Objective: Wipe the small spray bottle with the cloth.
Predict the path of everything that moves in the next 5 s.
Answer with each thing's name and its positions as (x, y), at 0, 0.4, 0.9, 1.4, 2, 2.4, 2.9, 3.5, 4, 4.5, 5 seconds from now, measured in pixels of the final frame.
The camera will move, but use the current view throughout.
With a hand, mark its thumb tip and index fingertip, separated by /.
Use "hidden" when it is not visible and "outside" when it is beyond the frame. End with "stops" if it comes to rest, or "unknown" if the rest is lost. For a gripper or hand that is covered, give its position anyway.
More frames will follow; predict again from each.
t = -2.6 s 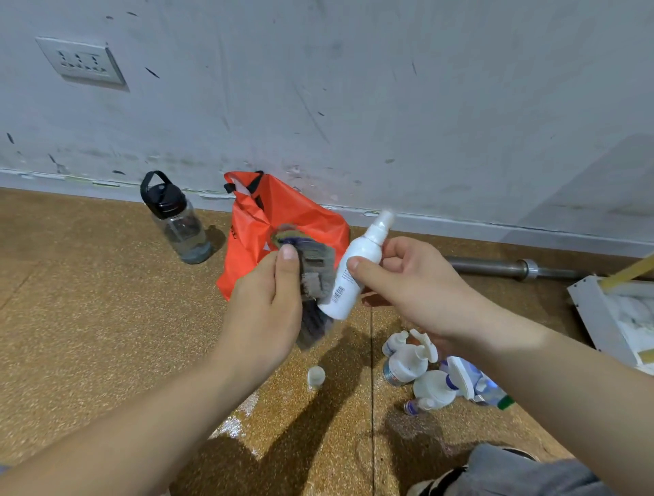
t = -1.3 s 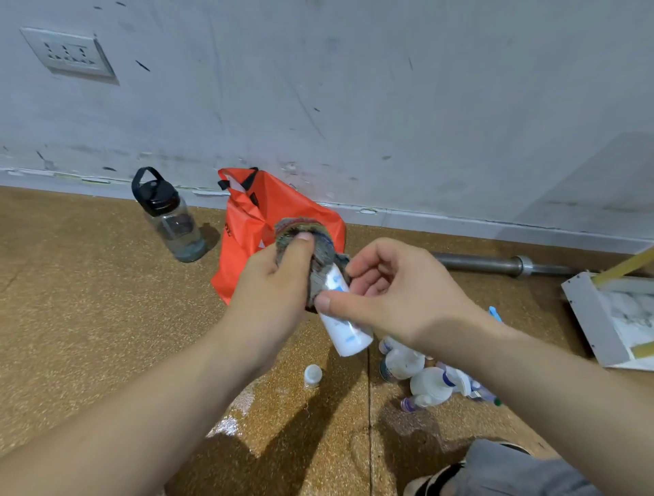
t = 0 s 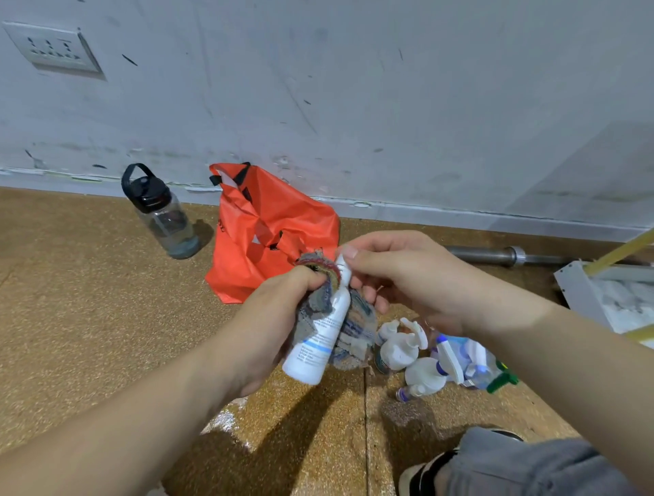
gray striped cloth: (335, 312) (328, 317) (328, 321) (317, 336) (305, 335) (265, 348) (269, 362) (260, 320) (267, 289) (279, 260) (306, 278)
small white spray bottle: (321, 327) (348, 282) (405, 270) (400, 305) (398, 320) stops
small white spray bottle: (308, 368) (308, 368) (308, 368) (308, 368) (308, 368) (308, 368) (306, 366) (308, 305) (323, 304) (339, 309) (342, 339)
left hand: (342, 267)/(339, 298) (313, 285)/(346, 302) (325, 302)/(335, 309) (317, 324)/(317, 324) (305, 325)/(307, 328) (257, 327)/(267, 332) (264, 343)/(269, 352) (242, 310)/(258, 309) (242, 269)/(286, 265) (264, 235)/(299, 233) (311, 263)/(329, 241)
right hand: (344, 258)/(338, 266) (369, 227)/(370, 239) (416, 246)/(422, 249) (420, 300)/(414, 298) (409, 297)/(406, 297) (322, 342)/(326, 342) (307, 375)/(304, 363) (316, 284)/(308, 282) (347, 259)/(323, 259) (329, 261)/(327, 269) (333, 280)/(305, 277)

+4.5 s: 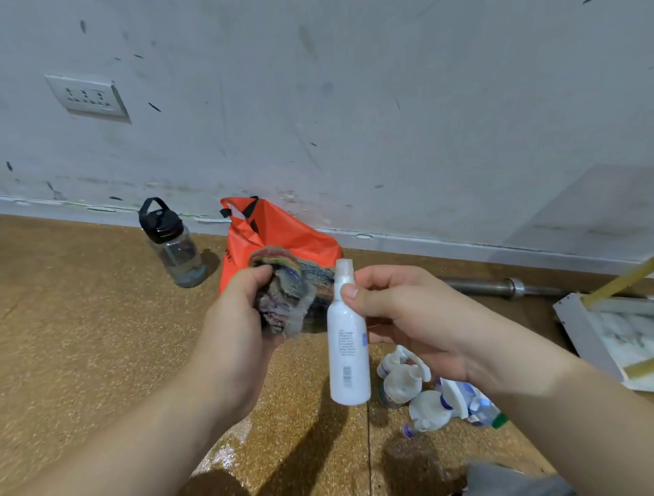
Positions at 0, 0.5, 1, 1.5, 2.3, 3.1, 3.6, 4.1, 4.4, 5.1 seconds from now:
gray striped cloth: (291, 294) (317, 310) (320, 308) (325, 320) (337, 348) (336, 307) (314, 320) (318, 341) (304, 334) (313, 315)
small white spray bottle: (347, 340) (350, 369) (345, 357) (343, 312) (344, 286) (345, 271) (353, 281) (341, 283) (339, 287) (329, 317)
left hand: (278, 270)/(310, 269) (322, 296)/(338, 277) (317, 287)/(331, 283) (326, 303)/(348, 300) (313, 299)/(354, 313) (348, 309)/(351, 275) (306, 296)/(320, 298) (304, 286)/(340, 313) (276, 279)/(306, 312) (309, 286)/(330, 307)
right hand: (338, 295)/(336, 302) (341, 313)/(315, 309) (339, 307)/(336, 311) (332, 277)/(333, 279) (358, 255)/(352, 253) (342, 282)/(330, 281) (376, 254)/(366, 253) (371, 246)/(355, 240) (366, 252)/(355, 259) (347, 277)/(338, 290)

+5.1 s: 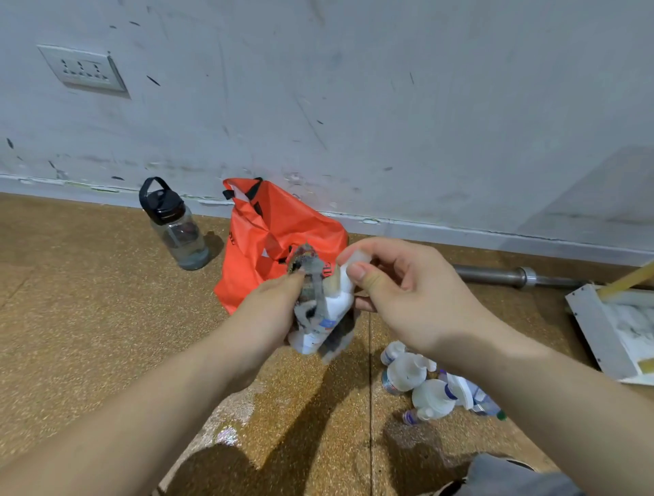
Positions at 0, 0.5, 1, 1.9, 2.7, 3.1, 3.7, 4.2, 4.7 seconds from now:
gray striped cloth: (315, 302) (318, 320) (326, 310) (359, 304) (355, 300) (339, 310) (350, 337) (332, 317) (345, 274)
small white spray bottle: (332, 305) (345, 278) (350, 271) hidden (375, 264) (350, 307) (373, 287) (357, 276) (377, 266)
left hand: (311, 271)/(334, 294) (302, 284)/(338, 314) (310, 270)/(338, 282) (358, 312)/(361, 276) (361, 290)/(377, 279) (331, 260)/(357, 282) (347, 277)/(372, 296) (317, 276)/(334, 295) (333, 270)/(339, 249)
right hand: (352, 262)/(342, 277) (363, 245)/(350, 254) (371, 240)/(357, 250) (348, 253)/(378, 288) (365, 236)/(366, 268) (362, 258)/(361, 263) (381, 234)/(389, 248) (362, 241)/(372, 260) (380, 219)/(401, 251)

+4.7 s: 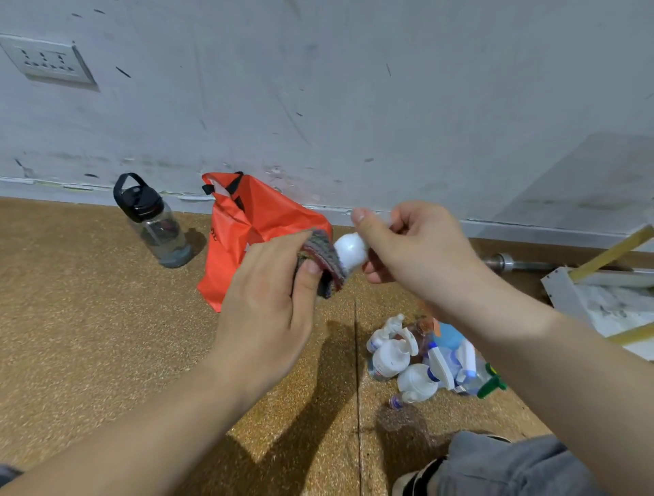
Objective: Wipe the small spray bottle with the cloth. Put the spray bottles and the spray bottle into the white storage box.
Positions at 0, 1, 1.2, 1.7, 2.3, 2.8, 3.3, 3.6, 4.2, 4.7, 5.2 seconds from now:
gray striped cloth: (322, 262) (359, 343) (354, 354) (289, 419) (308, 427) (327, 406) (309, 399) (335, 340) (417, 283) (557, 281) outside
small white spray bottle: (349, 252) (401, 347) (393, 387) (375, 406) hidden hidden hidden (384, 409) stops
left hand: (309, 258)/(316, 238) (354, 326)/(354, 349) (358, 334)/(354, 357) (293, 440)/(286, 412) (317, 427)/(307, 423) (318, 409)/(323, 409) (301, 377)/(300, 396) (315, 327)/(318, 345) (463, 277)/(443, 299) outside outside
right hand: (355, 207)/(377, 238) (413, 331)/(436, 350) (395, 366)/(414, 380) (389, 412)/(385, 398) (336, 400)/(346, 408) (327, 389)/(322, 407) (307, 365)/(311, 373) (319, 312)/(345, 313) (501, 257)/(478, 270) outside outside

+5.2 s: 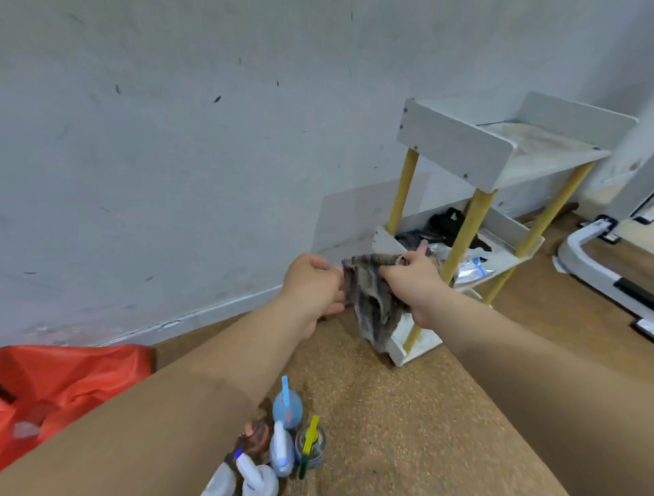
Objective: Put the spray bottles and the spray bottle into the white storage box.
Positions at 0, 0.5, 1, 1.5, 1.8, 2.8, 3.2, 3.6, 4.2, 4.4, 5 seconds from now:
gray striped cloth: (374, 297) (402, 256) stops
bunch of orange and white trigger spray bottles: (245, 465) (245, 465) (245, 465) (245, 465) (242, 465) (244, 472) (237, 473) (235, 475) (245, 464) (250, 460) (243, 469)
left hand: (342, 266)/(334, 266) (354, 290)/(346, 283) (279, 354)/(285, 357) (189, 480)/(184, 490) (214, 455)/(201, 453) (238, 464)/(240, 455) (220, 467)/(231, 420) (219, 463)/(243, 422) (252, 427)/(248, 423) (251, 416)/(238, 415) (242, 427)/(235, 419)
right hand: (384, 272)/(381, 270) (416, 236)/(434, 232) (273, 325)/(279, 335) (235, 420)/(261, 418) (273, 415)/(304, 384) (285, 430)/(290, 404) (284, 442)/(314, 410) (279, 424)/(301, 379) (279, 433)/(286, 374) (275, 438)/(269, 394) (276, 429)/(252, 401)

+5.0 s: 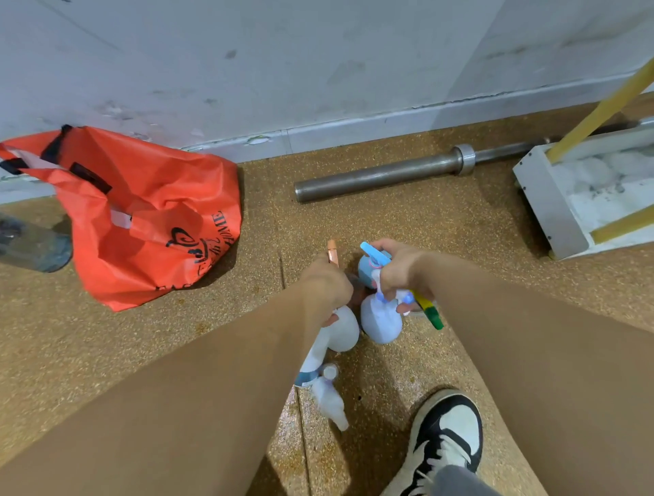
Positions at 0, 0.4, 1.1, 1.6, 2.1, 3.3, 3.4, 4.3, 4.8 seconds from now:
bunch of orange and white trigger spray bottles: (335, 317) (313, 292) hidden hidden hidden hidden hidden hidden hidden
bunch of blue and yellow-green trigger spray bottles: (388, 300) (381, 285) hidden hidden hidden hidden hidden hidden hidden
left hand: (348, 282)/(338, 270) (305, 289)/(303, 258) unknown
right hand: (392, 296)/(362, 255) (385, 266)/(372, 226) unknown

